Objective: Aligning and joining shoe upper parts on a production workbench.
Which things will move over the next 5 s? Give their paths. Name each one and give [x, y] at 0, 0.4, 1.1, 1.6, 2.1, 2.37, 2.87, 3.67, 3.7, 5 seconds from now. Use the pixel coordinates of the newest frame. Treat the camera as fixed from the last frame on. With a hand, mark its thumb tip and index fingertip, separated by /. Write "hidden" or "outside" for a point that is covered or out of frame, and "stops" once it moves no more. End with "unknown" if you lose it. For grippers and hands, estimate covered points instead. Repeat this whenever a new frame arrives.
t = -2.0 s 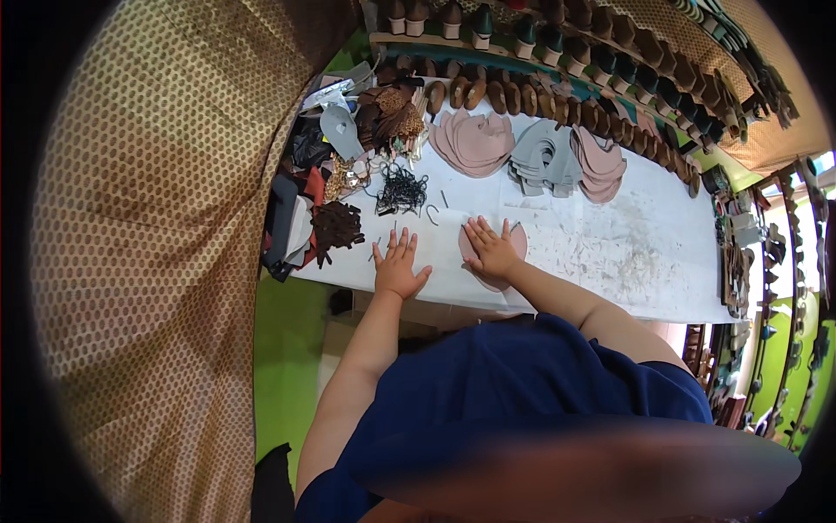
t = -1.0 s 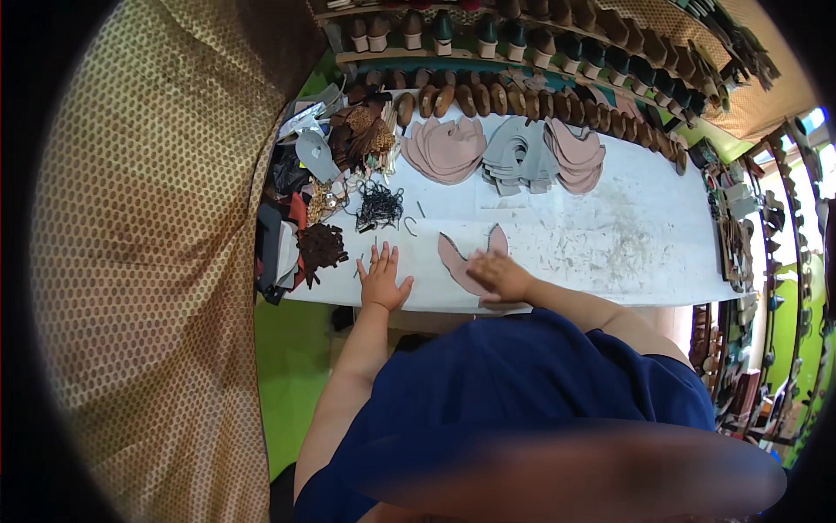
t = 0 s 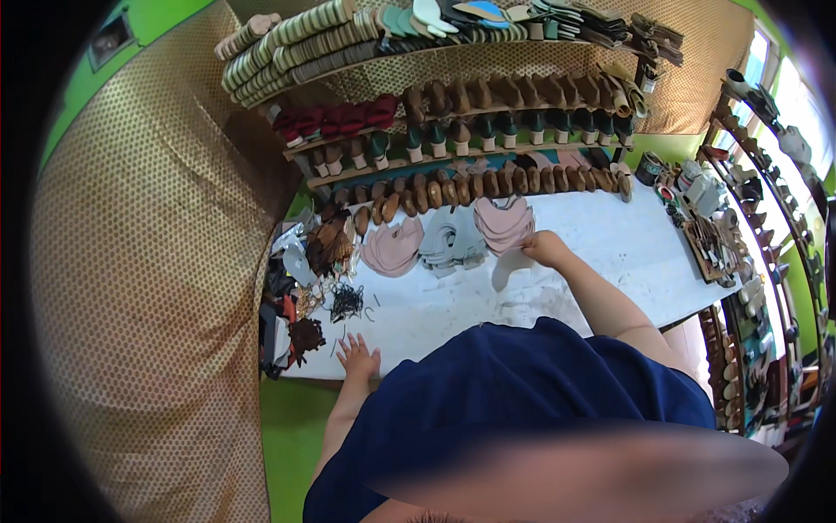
pink U-shaped shoe upper: [515, 245] [513, 175] [505, 221] stops
pink U-shaped shoe upper: hidden hidden hidden [398, 244] [394, 238] [399, 236] [400, 212] [434, 331] stops
left hand: [378, 350]/[358, 334] [396, 352]/[364, 343] stops
right hand: [527, 252]/[520, 248] [516, 188]/[509, 184] [420, 269]/[414, 262] [401, 275]/[397, 268] [400, 235]/[400, 233] [403, 230]/[402, 227] [402, 198]/[401, 195] [461, 342]/[445, 342] [462, 343]/[444, 340] [397, 307]/[395, 305]

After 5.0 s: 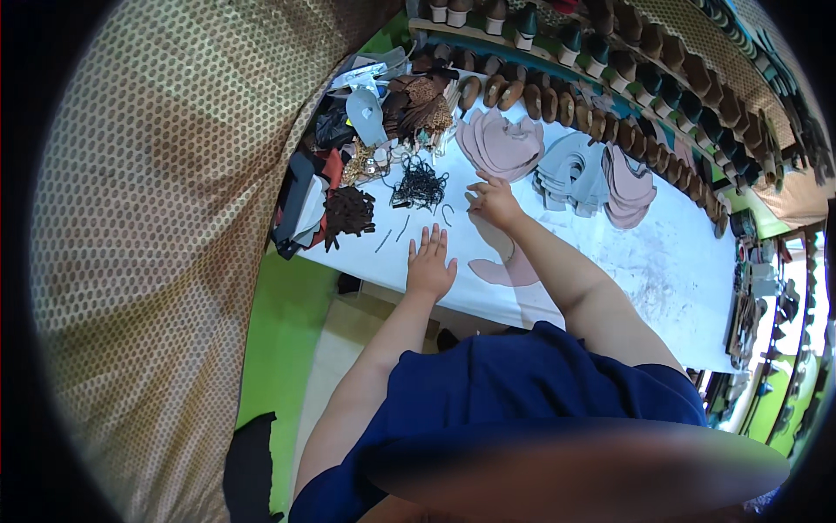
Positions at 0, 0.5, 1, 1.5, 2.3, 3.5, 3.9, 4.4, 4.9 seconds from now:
short black strip: [468, 200] [468, 199] [469, 205] [471, 227] [473, 264] [479, 260] stops
right hand: [475, 212]/[473, 208] [475, 199]/[471, 191] [475, 206]/[472, 199] [482, 204]/[479, 198] [478, 264]/[478, 262] [496, 265]/[494, 257] [489, 264]/[489, 259] [491, 265]/[491, 255] [488, 235]/[491, 232]

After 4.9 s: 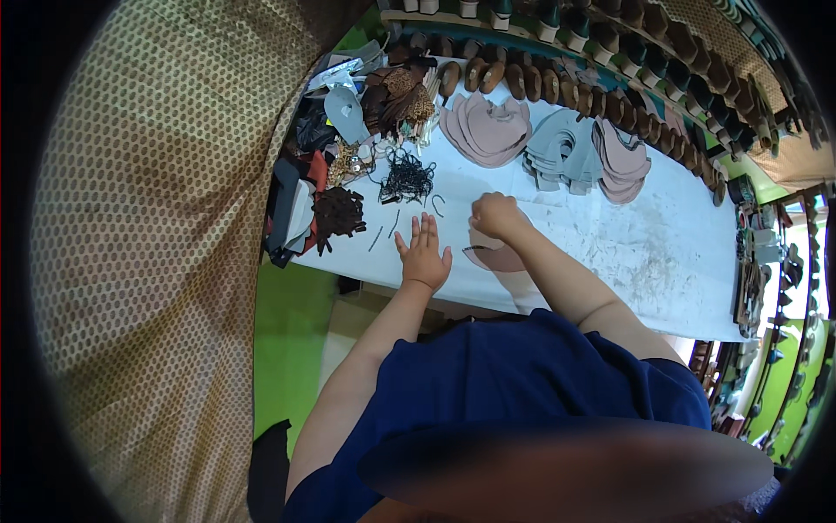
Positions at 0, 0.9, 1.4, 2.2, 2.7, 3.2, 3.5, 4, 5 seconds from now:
curved black strip: [434, 203] [429, 207] [451, 204] [535, 236] [538, 243] [535, 244] [533, 244] [528, 238] [484, 249]
left hand: [446, 250]/[429, 217] [445, 252]/[431, 220] [443, 251]/[429, 218] [441, 249]/[429, 217] [440, 252]/[428, 222] [475, 276]/[474, 246] [475, 275]/[473, 247] [473, 273]/[472, 240] [473, 272]/[483, 250]
right hand: [481, 223]/[484, 219] [440, 217]/[434, 213] [455, 209]/[454, 205] [537, 244]/[533, 239] [536, 251]/[534, 246] [540, 257]/[536, 255] [536, 255]/[534, 255] [530, 246]/[530, 242] [491, 252]/[495, 250]

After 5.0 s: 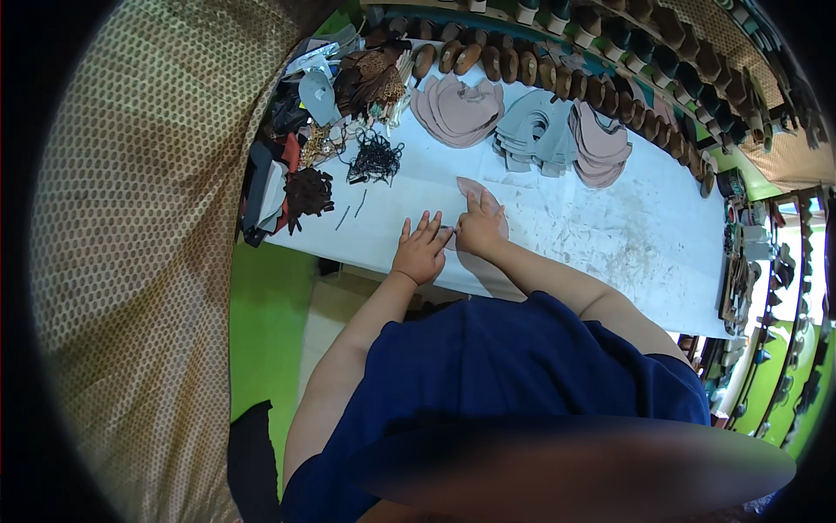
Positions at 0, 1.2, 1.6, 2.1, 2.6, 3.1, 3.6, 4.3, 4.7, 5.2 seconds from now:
pink U-shaped shoe upper: [489, 225] [489, 225] [489, 225] [489, 225] [489, 225] [489, 225] [489, 225] [489, 225] [483, 232] [484, 253]
curved black strip: [449, 229] [470, 228] [470, 232] [470, 229] [472, 229] [470, 222] [474, 220] [474, 213] [465, 237] [465, 237]
left hand: [440, 251]/[451, 230] [446, 256]/[452, 225] [444, 258]/[451, 225] [447, 255]/[450, 225] [455, 255]/[458, 222] [456, 256]/[460, 226] [465, 251]/[468, 219] [462, 253]/[467, 218] [437, 245]/[418, 210] [381, 238]/[355, 216]
right hand: [459, 232]/[464, 230] [485, 228]/[487, 225] [488, 234]/[490, 232] [488, 231]/[490, 227] [484, 229]/[486, 226] [477, 215]/[475, 204] [478, 215]/[476, 205] [476, 211]/[472, 198] [503, 245]/[499, 239] [496, 270]/[492, 262]

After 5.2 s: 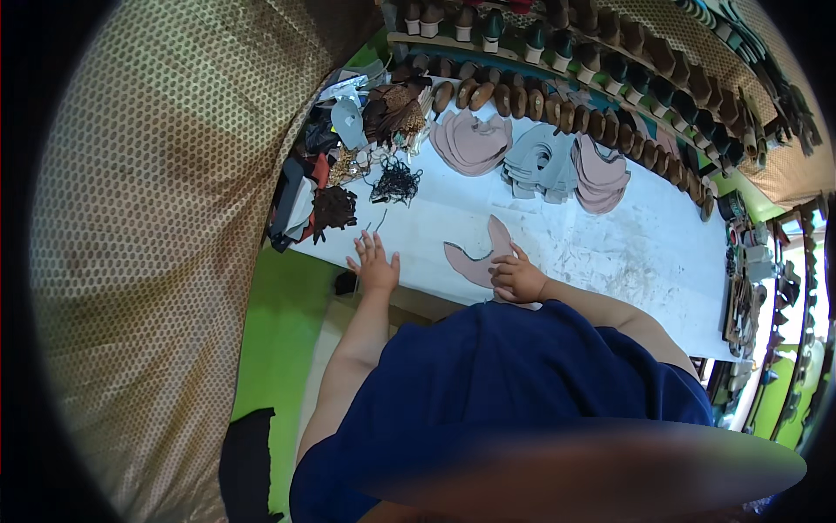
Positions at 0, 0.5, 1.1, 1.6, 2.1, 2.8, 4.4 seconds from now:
pink U-shaped shoe upper: [490, 271] [489, 271] [488, 272] [486, 270] [482, 272] [507, 281] [456, 262]
thin black strip: [381, 221] [381, 221] [381, 221] [383, 234] [402, 239] [524, 244] [532, 240]
left hand: [396, 256]/[374, 234] [373, 241]/[364, 225] [376, 232]/[376, 232] [380, 237]/[379, 236] [397, 241]/[395, 239] [517, 255]/[515, 249] [430, 244]/[405, 229]
right hand: [501, 288]/[498, 281] [515, 276]/[514, 269] [507, 286]/[502, 278] [493, 288]/[487, 280] [480, 283]/[475, 274] [518, 253]/[515, 246] [530, 239]/[530, 238]

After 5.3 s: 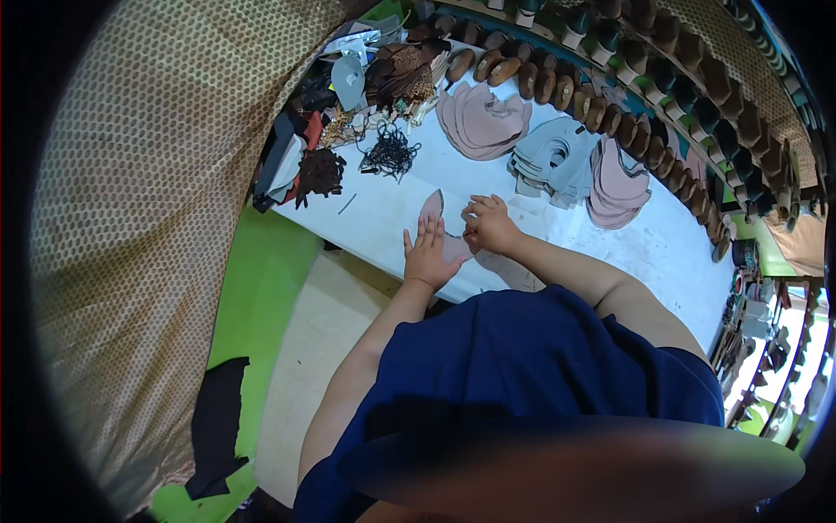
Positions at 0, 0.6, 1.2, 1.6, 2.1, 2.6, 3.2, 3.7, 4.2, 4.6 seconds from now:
thin black strip: [456, 237] [453, 235] [473, 228] [472, 229] [474, 225] [475, 224] [477, 223] [462, 234] hidden hidden
left hand: [461, 258]/[437, 218] [461, 258]/[444, 221] [461, 262]/[466, 237] [461, 260]/[467, 236] [470, 262]/[470, 228] [472, 251]/[472, 219] [468, 250]/[469, 217] [414, 229]/[388, 202] [416, 230]/[393, 205] unknown
right hand: [471, 238]/[470, 231] [464, 239]/[458, 225] [497, 225]/[492, 216] [488, 226]/[482, 213] [484, 224]/[476, 204] [482, 221]/[475, 198] [490, 216]/[492, 212] [480, 257]/[476, 223] [462, 273]/[452, 236] [451, 259]/[442, 221]

